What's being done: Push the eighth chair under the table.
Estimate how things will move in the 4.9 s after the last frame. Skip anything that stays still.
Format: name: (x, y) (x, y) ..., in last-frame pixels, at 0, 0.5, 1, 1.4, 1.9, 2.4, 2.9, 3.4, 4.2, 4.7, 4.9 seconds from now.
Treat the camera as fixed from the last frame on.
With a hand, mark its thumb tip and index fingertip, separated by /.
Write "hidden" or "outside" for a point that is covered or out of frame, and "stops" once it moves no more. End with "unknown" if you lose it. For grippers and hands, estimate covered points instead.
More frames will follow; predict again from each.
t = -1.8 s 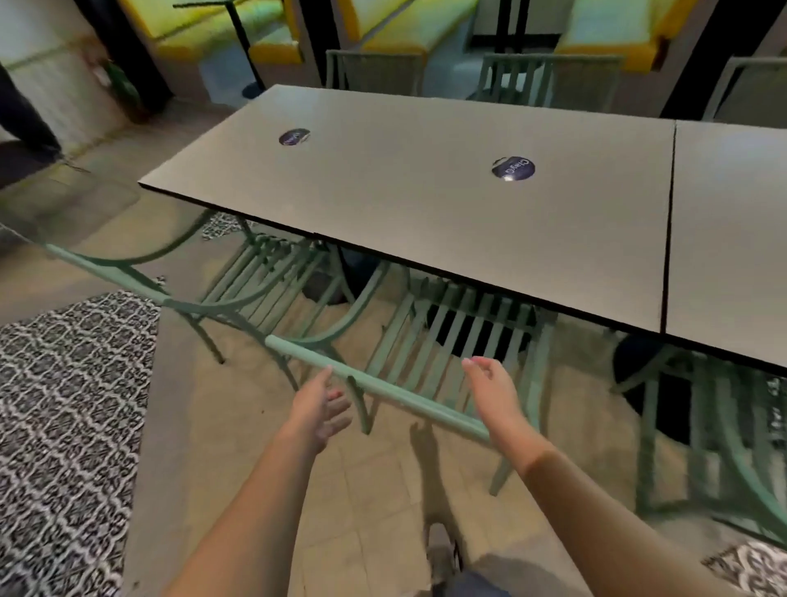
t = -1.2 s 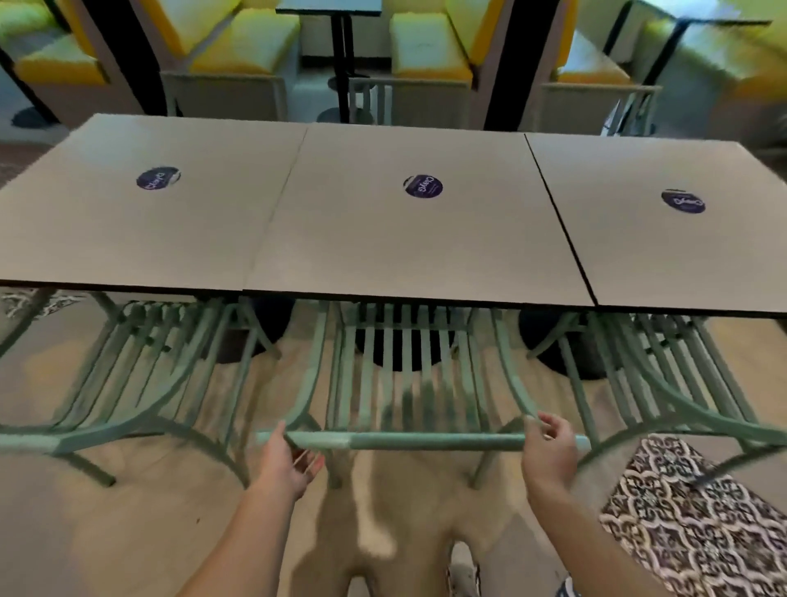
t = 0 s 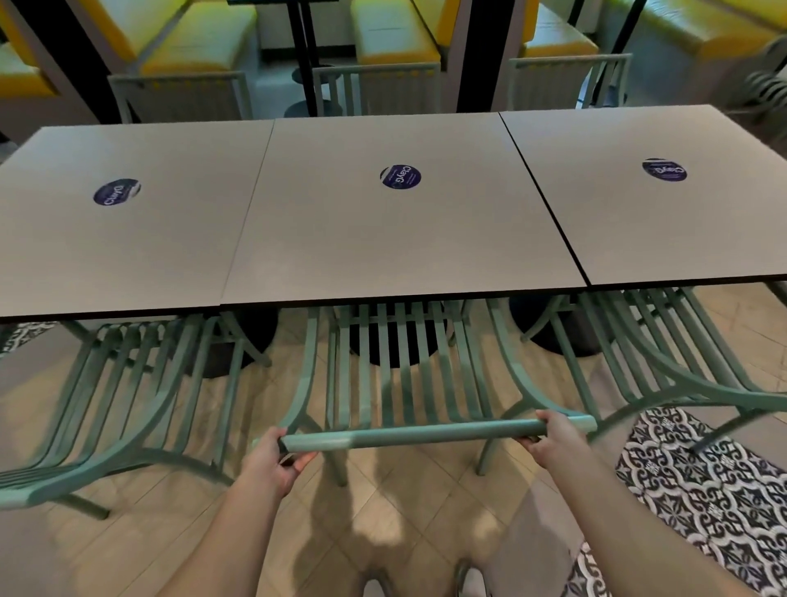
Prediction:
green slatted armchair: (403, 379) (402, 377) (399, 378) (400, 379) (398, 376) (399, 376) (400, 374) (389, 363) stops
left hand: (291, 429)/(292, 436) (288, 420)/(287, 425) (281, 419)/(280, 424) (283, 420)/(280, 425) (283, 419)/(280, 424) (285, 423)/(280, 428) (279, 421)/(279, 435) (190, 487)/(161, 474) outside outside outside
right hand: (531, 412)/(548, 422) (524, 399)/(540, 409) (518, 398)/(534, 407) (518, 399)/(535, 409) (518, 400)/(536, 409) (520, 401)/(535, 410) (516, 398)/(526, 409) (334, 461)/(335, 448) outside outside outside

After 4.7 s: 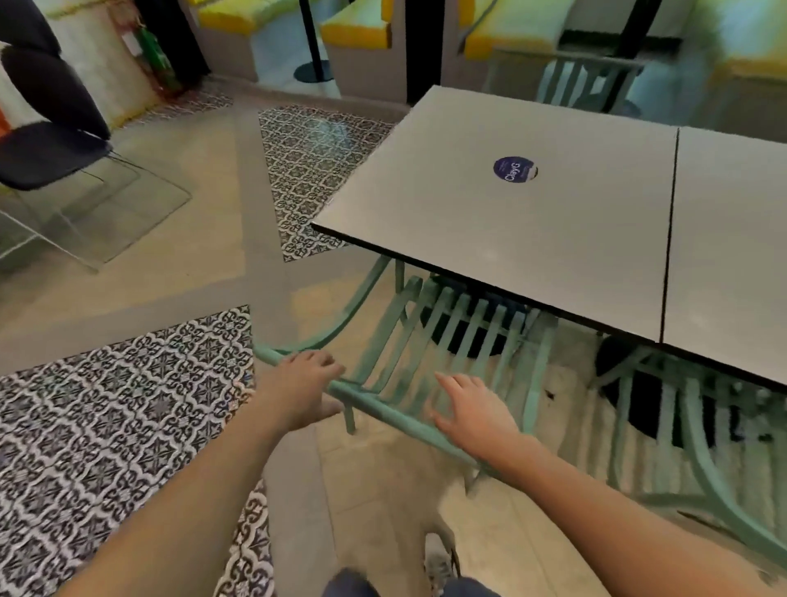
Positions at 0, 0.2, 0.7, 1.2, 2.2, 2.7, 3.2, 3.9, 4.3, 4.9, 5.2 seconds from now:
green slatted armchair: (430, 363) (430, 363) (422, 368) (422, 364) (427, 347) (426, 345) (422, 341) (411, 338) (416, 341) stops
left hand: (344, 403)/(347, 366) (342, 398)/(350, 367) (314, 386)/(314, 375) (314, 383)/(311, 375) (339, 362)/(332, 355) (340, 359)/(336, 352) (339, 359)/(335, 353) (313, 311)/(304, 319) (311, 332)/(308, 337) stops
right hand: (430, 408)/(436, 366) (422, 414)/(437, 384) (423, 435)/(453, 441) (429, 437)/(457, 441) (456, 415)/(478, 421) (459, 411)/(480, 416) (457, 411)/(478, 418) (498, 395)/(552, 402) (527, 422)/(544, 438) stops

